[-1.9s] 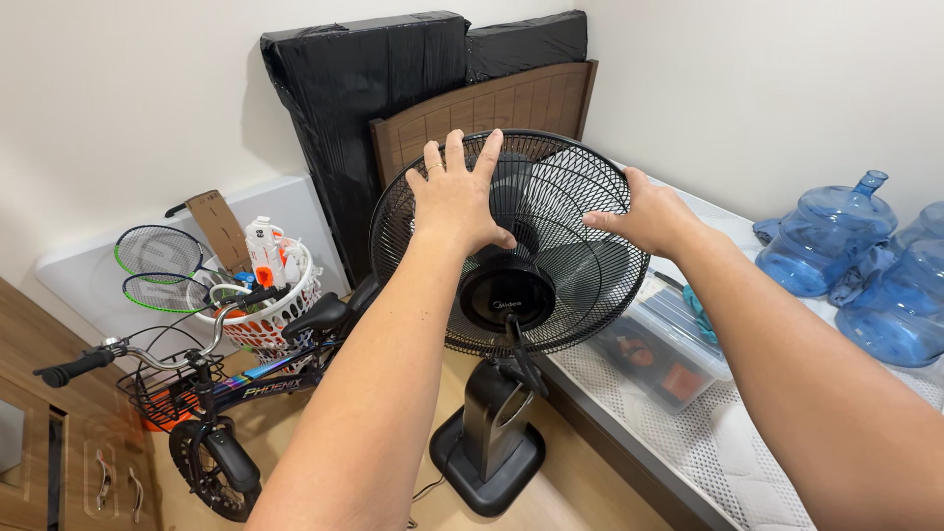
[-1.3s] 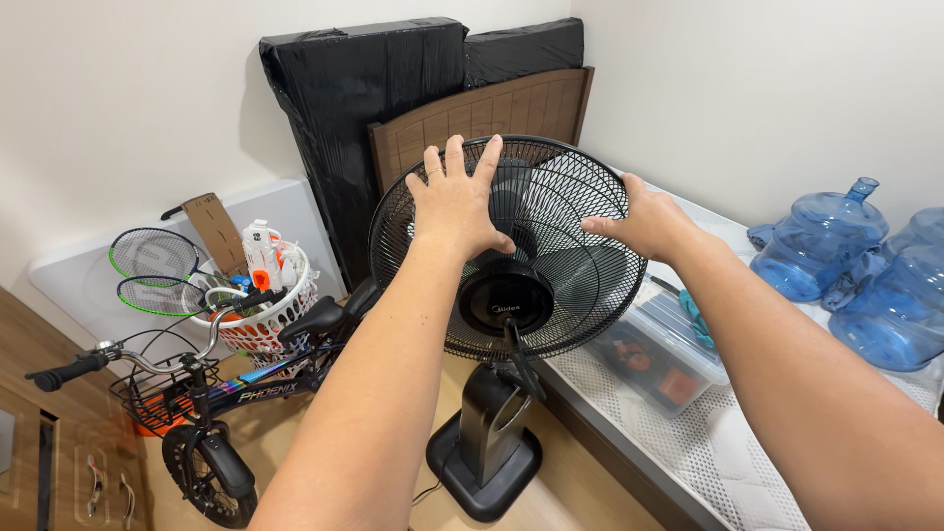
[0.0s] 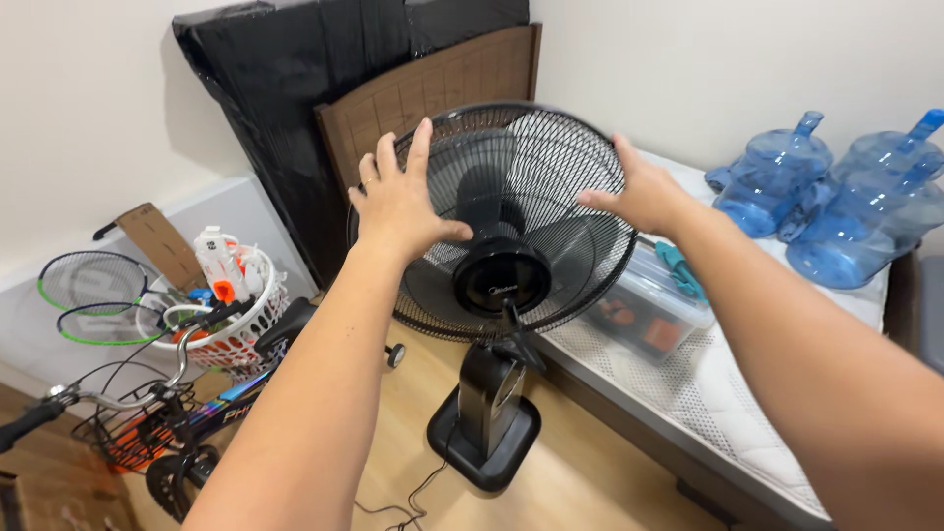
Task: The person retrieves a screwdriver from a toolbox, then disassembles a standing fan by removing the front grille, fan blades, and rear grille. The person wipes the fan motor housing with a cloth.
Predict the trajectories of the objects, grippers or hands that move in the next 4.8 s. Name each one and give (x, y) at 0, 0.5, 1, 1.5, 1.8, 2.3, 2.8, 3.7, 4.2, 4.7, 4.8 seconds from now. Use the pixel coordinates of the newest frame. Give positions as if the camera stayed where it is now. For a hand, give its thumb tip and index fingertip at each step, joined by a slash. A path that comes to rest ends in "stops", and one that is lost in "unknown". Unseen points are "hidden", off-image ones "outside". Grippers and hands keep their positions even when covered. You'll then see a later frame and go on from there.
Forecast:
black standing fan: (501, 277) (522, 375) stops
orange and black toolbox: hidden hidden hidden hidden hidden outside outside outside (711, 493) (758, 405) (752, 395)
left hand: (465, 240)/(424, 121) (565, 291)/(591, 240) (712, 424)/(724, 391) (680, 424)/(685, 418) (684, 425)/(690, 418) (689, 439)/(699, 427) (655, 500)/(663, 491) (645, 525)/(646, 516) (692, 449)/(690, 438) (707, 391)/(693, 382) (707, 383)/(688, 372)
right hand: (579, 202)/(623, 133) (640, 243)/(666, 184) (707, 501)/(699, 502) (708, 483)/(699, 473) (704, 486)/(694, 482) (680, 527)/outside outside outside (728, 464)/(725, 474) (752, 380)/(754, 390) (755, 374)/(758, 381)

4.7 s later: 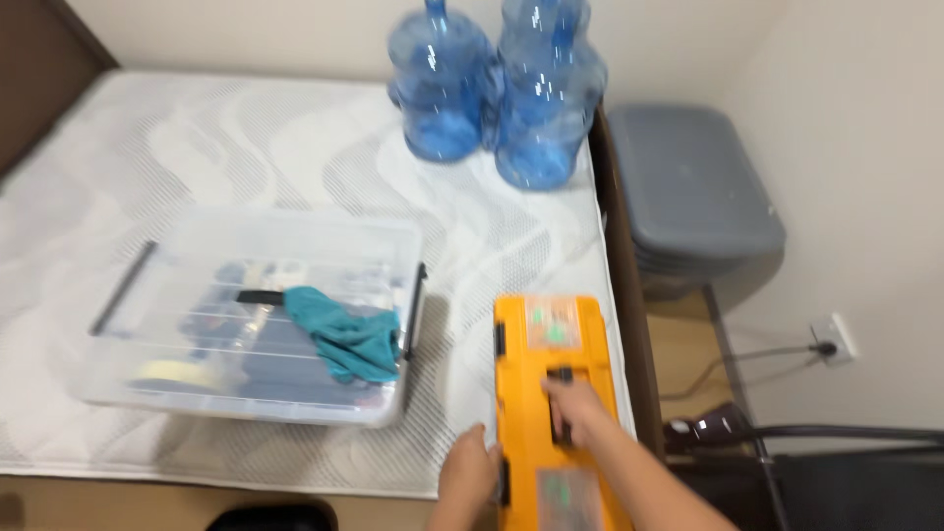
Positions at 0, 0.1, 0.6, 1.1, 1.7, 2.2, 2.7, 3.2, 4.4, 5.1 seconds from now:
orange and black toolbox: (558, 413) (549, 392) (540, 370) (557, 379) (558, 363) (564, 370) (561, 367) (534, 360) (589, 327) (589, 327)
black toolbox tray: hidden hidden hidden hidden hidden hidden hidden (513, 363) (513, 370) (307, 290)
left hand: (494, 449)/(478, 434) (493, 429)/(472, 414) (494, 429)/(481, 421) (513, 434)/(503, 427) (474, 368)/(468, 363) (535, 309)/(512, 316) (489, 363)/(485, 378) (597, 433)/(545, 379) (522, 348)/(508, 348) (328, 272)/(325, 276)
right hand: (543, 380)/(548, 393) (546, 362)/(550, 370) (560, 347)/(594, 333) (546, 358)/(564, 329) (545, 360)/(559, 325) (550, 363)/(559, 324) (550, 364)/(561, 331) (582, 297)/(593, 310) (579, 349)/(586, 345) (591, 350)/(597, 348)

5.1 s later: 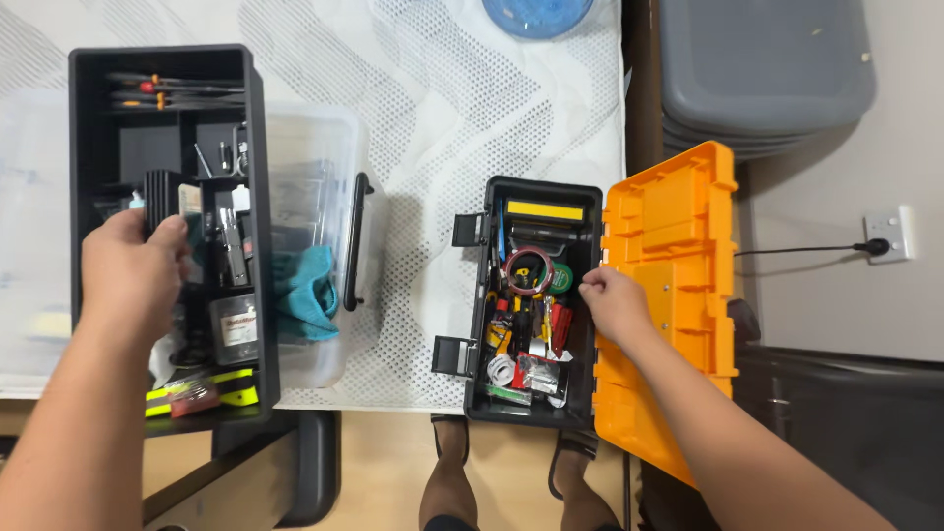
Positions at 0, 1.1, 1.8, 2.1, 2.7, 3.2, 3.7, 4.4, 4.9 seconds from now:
orange and black toolbox: (575, 307) (575, 307) (575, 307) (575, 307) (530, 348) (505, 356) (523, 353) (535, 356) (551, 342)
black toolbox tray: (174, 236) (187, 299) (187, 299) (187, 299) (187, 299) (187, 299) (162, 332) (374, 292) (506, 330)
red-handled screwdriver: (559, 327) hidden (601, 307) (588, 312) (475, 331) (426, 283) (554, 314) (654, 321) (706, 329)
left hand: (187, 218)/(187, 223) (487, 309)/(497, 287) (580, 344)/(595, 348) (575, 360)/(588, 351) (472, 391)/(484, 378) (285, 335)/(255, 315) (147, 296)/(114, 292) (382, 261)/(348, 250) (519, 322)/(498, 307)
right hand: (583, 288)/(589, 282) (587, 341)/(587, 334) (617, 290)/(603, 282) (596, 286)/(598, 271) (507, 336)/(547, 283) (402, 314)/(409, 311) (541, 331)/(571, 325) (636, 349)/(657, 332) (679, 353)/(677, 349)

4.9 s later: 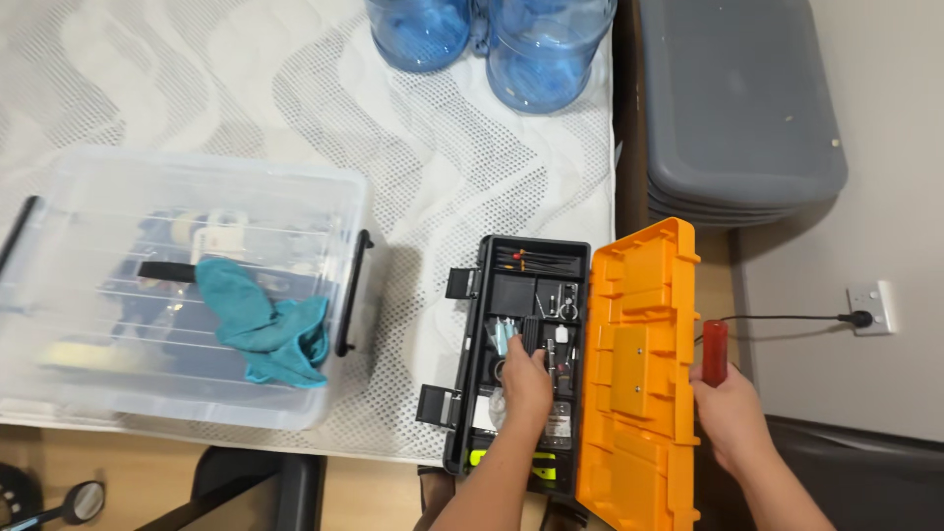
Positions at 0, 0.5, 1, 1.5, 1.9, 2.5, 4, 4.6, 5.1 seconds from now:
black standing fan: (243, 501) (243, 501) (243, 501) (243, 501) (243, 501) (243, 501) outside hidden hidden
orange and black toolbox: (568, 372) (561, 374) (556, 382) outside hidden hidden hidden hidden hidden
red-handled screwdriver: (714, 361) (688, 361) (525, 355) outside outside outside hidden hidden hidden
left hand: (538, 352)/(518, 337) (524, 354)/(507, 344) (440, 470)/(435, 463) outside outside outside outside outside outside
right hand: (689, 384)/(687, 381) (660, 382)/(664, 381) (507, 375)/(517, 366) outside outside outside unknown

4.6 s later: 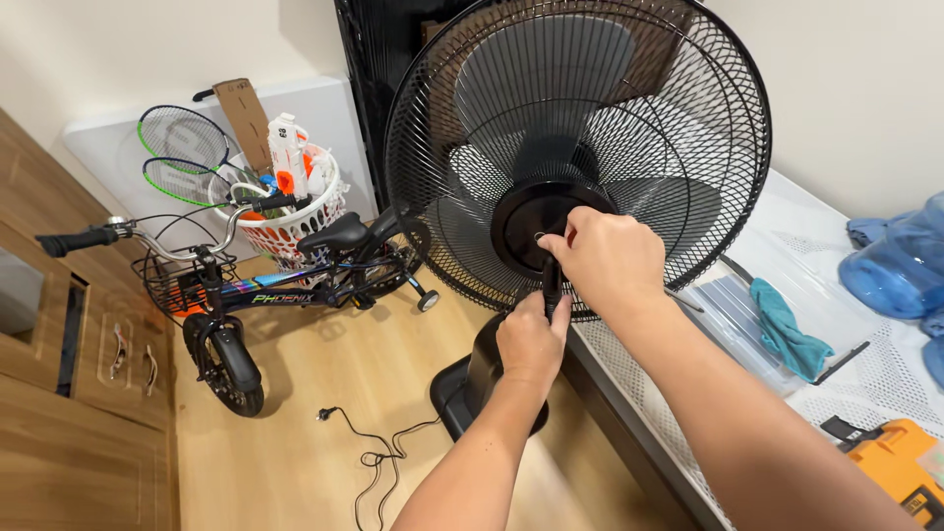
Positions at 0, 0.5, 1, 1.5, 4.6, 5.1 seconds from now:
black standing fan: (549, 233) (538, 239) (529, 241) (503, 251) (514, 244) (522, 239)
red-handled screwdriver: (630, 312) (660, 305) (599, 343) (545, 376) hidden hidden
left hand: (568, 299)/(549, 311) (555, 310)/(542, 312) (549, 318)/(540, 319) (501, 389)/(502, 386) unknown
right hand: (541, 243)/(577, 246) (533, 249)/(562, 251) (523, 251)/(551, 252) (516, 373)/(524, 380) (515, 309)/(514, 315) (518, 358)/(511, 363)

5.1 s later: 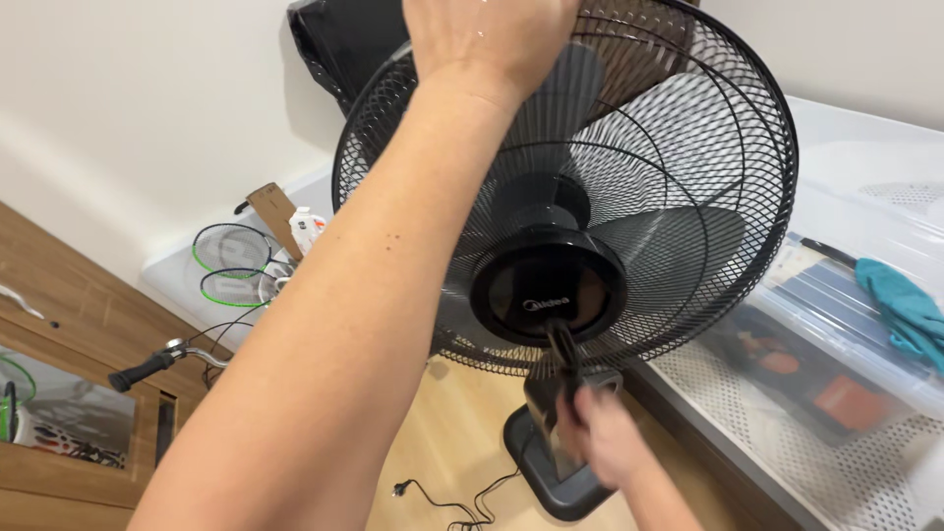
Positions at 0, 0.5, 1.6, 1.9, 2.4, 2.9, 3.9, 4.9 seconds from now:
black standing fan: (536, 299) (537, 320) (508, 236) (508, 236) (510, 229) (518, 225) (516, 217) (489, 248)
red-handled screwdriver: hidden (626, 119) (613, 382) (623, 397) (640, 393) (656, 369) (642, 360) (623, 377)
right hand: (571, 410)/(565, 417) (559, 493)/(565, 474) (644, 396)/(634, 381) (647, 411)/(643, 394) (675, 398)/(673, 385) (688, 367)/(683, 363) (673, 357)/(669, 356) (664, 365)/(647, 384)

